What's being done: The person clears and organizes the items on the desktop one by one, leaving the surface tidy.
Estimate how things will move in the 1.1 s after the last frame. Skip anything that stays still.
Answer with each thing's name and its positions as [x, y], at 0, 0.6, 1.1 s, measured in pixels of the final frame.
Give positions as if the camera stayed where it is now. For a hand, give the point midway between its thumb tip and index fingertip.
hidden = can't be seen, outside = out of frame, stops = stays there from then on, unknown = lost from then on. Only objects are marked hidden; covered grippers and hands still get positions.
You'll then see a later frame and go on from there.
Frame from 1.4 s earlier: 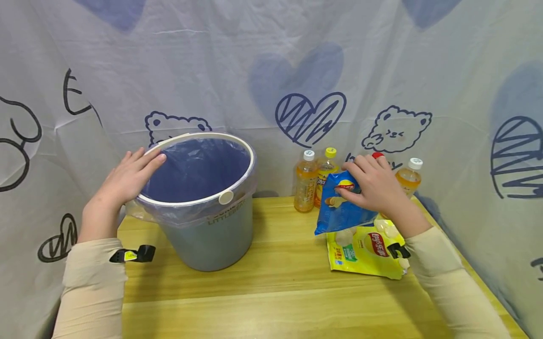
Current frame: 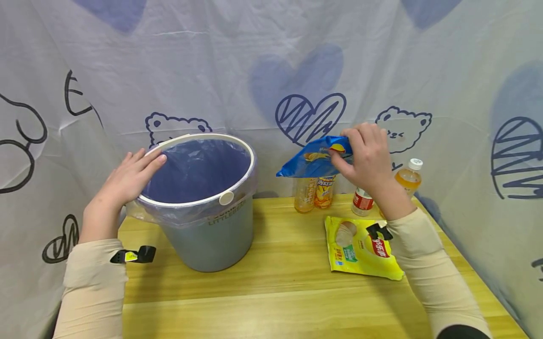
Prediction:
blue Lay's chip bag: [316, 160] [311, 133] [292, 123]
right hand: [333, 144] [335, 125] [321, 115]

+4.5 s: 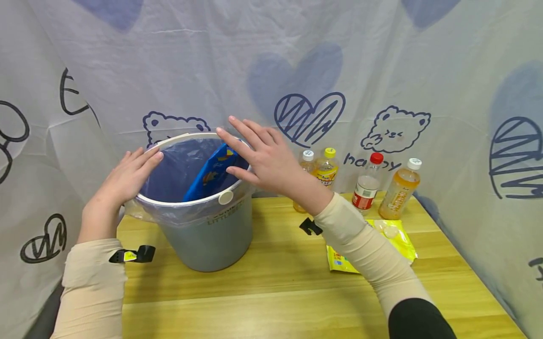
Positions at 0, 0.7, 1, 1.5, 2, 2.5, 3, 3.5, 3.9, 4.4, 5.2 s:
yellow Lay's chip bag: [343, 259] [343, 259] [343, 259] [343, 259] [343, 259] [343, 259] [343, 259] [343, 259] [343, 259] [365, 246] [363, 247]
right hand: [225, 154] [239, 157] [250, 159] [279, 166] [313, 183] [350, 197] [381, 210] [391, 227] [393, 236] [395, 247] [395, 244]

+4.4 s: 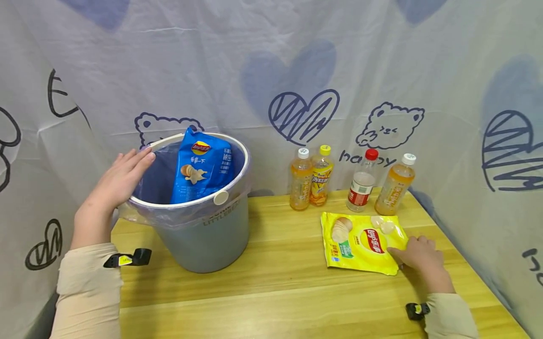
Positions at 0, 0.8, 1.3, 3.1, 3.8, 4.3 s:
yellow Lay's chip bag: [361, 243] [358, 244] [353, 237] [327, 193] [313, 155] [311, 127]
right hand: [391, 242] [392, 240] [385, 221] [336, 167] [339, 135] [342, 114]

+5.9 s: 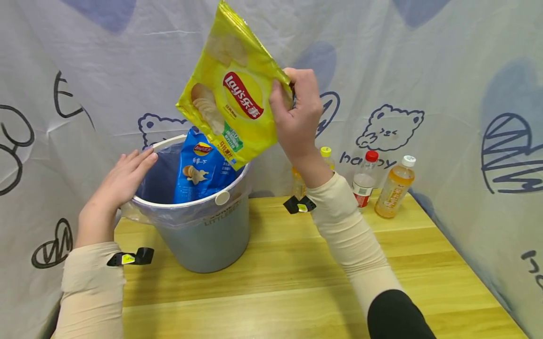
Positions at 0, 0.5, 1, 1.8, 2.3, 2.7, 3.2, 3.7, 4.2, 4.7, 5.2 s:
yellow Lay's chip bag: [235, 92] [211, 129] [207, 153] [197, 174] [203, 177] stops
right hand: [275, 85] [245, 112] [224, 135] [221, 161] [228, 161] [241, 161] [265, 164] [282, 166] [294, 166] [301, 162] [301, 159]

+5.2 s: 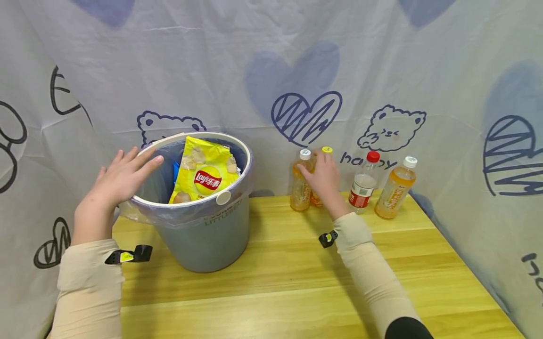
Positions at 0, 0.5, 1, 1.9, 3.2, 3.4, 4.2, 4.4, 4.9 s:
right hand: [302, 159] [299, 163] [297, 165] [295, 169] [298, 177] [299, 177] [305, 176] [307, 175] [314, 167]

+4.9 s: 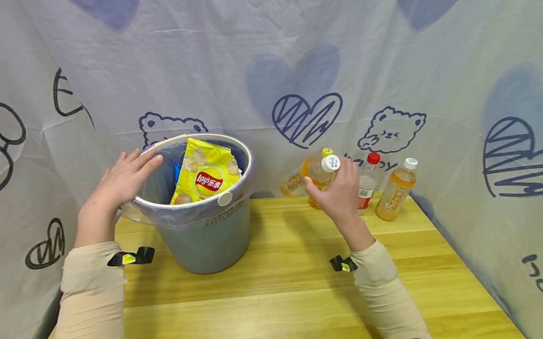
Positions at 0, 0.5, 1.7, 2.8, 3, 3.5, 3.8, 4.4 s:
orange drink bottle with white cap: [307, 177] [312, 165] [281, 159] [225, 165] [221, 188] hidden hidden hidden
right hand: [314, 168] [325, 163] [308, 161] [275, 156] [276, 158] [281, 163] [287, 166] [305, 171]

